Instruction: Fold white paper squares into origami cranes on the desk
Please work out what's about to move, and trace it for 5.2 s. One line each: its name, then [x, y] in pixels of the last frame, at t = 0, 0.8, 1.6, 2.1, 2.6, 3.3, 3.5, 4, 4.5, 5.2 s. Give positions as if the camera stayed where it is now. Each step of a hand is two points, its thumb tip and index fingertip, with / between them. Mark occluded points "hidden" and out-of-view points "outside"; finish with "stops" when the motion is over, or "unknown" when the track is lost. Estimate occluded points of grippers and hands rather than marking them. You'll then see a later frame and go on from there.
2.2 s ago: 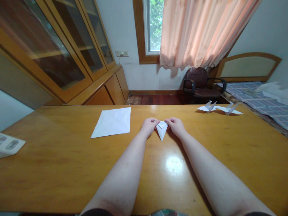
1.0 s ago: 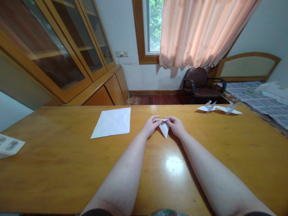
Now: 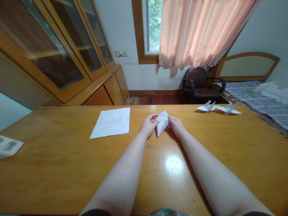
partly folded white origami paper: [162, 123] [164, 119] [163, 118] [162, 114] [162, 113] [161, 112] [163, 114] [167, 119] [161, 126] [162, 127]
left hand: [159, 122]/[159, 116] [162, 126]/[160, 114] [162, 124]/[159, 117] [160, 120]/[156, 115] [160, 120]/[153, 117] [158, 119]/[154, 114] [159, 120]/[159, 117] [163, 126]/[166, 125] [158, 122]/[155, 112] [159, 130]/[160, 116]
right hand: [167, 117]/[165, 122] [164, 120]/[166, 122] [163, 121]/[166, 119] [162, 123]/[162, 122] [163, 122]/[163, 122] [165, 119]/[171, 119] [167, 117]/[167, 119] [166, 119]/[165, 118] [161, 127]/[161, 123] [164, 126]/[162, 121]

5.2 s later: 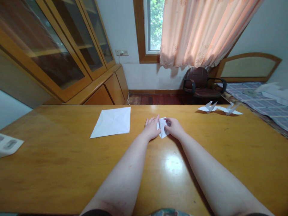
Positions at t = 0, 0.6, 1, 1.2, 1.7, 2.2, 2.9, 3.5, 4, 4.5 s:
left hand: [160, 130]/[160, 116] [162, 126]/[164, 123] [162, 126]/[161, 128] [159, 128]/[163, 126] [160, 128]/[163, 122] [160, 128]/[163, 120] [161, 128]/[161, 120] [161, 126]/[162, 126] [160, 126]/[159, 126] [157, 123]/[157, 124]
right hand: [165, 126]/[163, 121] [166, 123]/[164, 123] [171, 122]/[167, 120] [173, 123]/[168, 120] [167, 123]/[163, 121] [162, 137]/[161, 120] [172, 121]/[169, 119] [171, 119]/[168, 120] [171, 118]/[168, 120] [169, 119]/[165, 121]

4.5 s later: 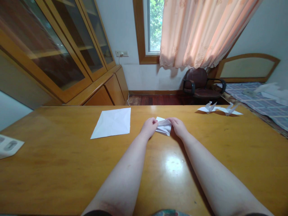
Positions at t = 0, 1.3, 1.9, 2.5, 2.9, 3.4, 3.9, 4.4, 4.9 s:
left hand: [157, 123]/[158, 125] [157, 127]/[160, 124] [156, 124]/[155, 124] [159, 122]/[158, 124] [157, 120]/[159, 123] [153, 124]/[157, 118] [156, 126]/[161, 122] stops
right hand: [169, 119]/[165, 121] [168, 124]/[166, 125] [170, 118]/[171, 115] [163, 124]/[160, 124] [163, 127]/[160, 122] [159, 131]/[160, 125] [162, 128]/[160, 123] [164, 128]/[162, 128] [164, 126]/[164, 129]

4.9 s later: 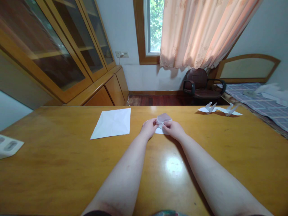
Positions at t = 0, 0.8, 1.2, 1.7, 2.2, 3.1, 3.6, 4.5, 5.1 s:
partly folded white origami paper: [162, 124] [162, 125] [161, 126] [160, 126] [159, 127] [162, 127] [165, 131] stops
left hand: [159, 126]/[160, 121] [158, 127]/[160, 123] [157, 126]/[157, 123] [155, 125]/[155, 125] [153, 124]/[153, 124] [156, 125]/[156, 125] [160, 127]/[159, 130] [163, 132]/[163, 128] [162, 128]/[160, 127]
right hand: [164, 127]/[164, 130] [166, 127]/[165, 128] [163, 130]/[160, 126] [164, 131]/[157, 129] [162, 130]/[156, 130] [168, 122]/[167, 117] [168, 125]/[166, 122] [167, 124]/[169, 124] [169, 122]/[168, 123]

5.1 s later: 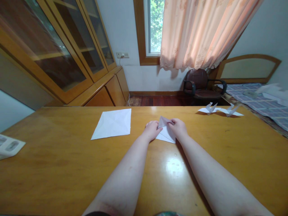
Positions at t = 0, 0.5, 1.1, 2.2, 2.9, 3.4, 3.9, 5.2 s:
left hand: [162, 128]/[160, 127] [159, 125]/[159, 127] [159, 131]/[161, 129] [160, 129]/[160, 126] [160, 133]/[166, 126] [164, 134]/[166, 128] [164, 133]/[163, 131] [161, 128]/[159, 129]

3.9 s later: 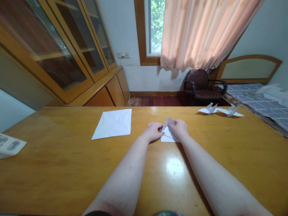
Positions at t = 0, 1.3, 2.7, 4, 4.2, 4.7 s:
partly folded white origami paper: [169, 131] [164, 132] [162, 132] [160, 130] stops
left hand: [164, 133]/[164, 131] [162, 128]/[159, 129] [160, 128]/[159, 126] [158, 127]/[157, 125] [158, 126]/[157, 125] [156, 125]/[155, 124]
right hand: [169, 124]/[171, 125] [167, 123]/[169, 128] [164, 129]/[162, 129] [163, 143]/[162, 122] [164, 145]/[162, 122] [163, 131]/[161, 122]

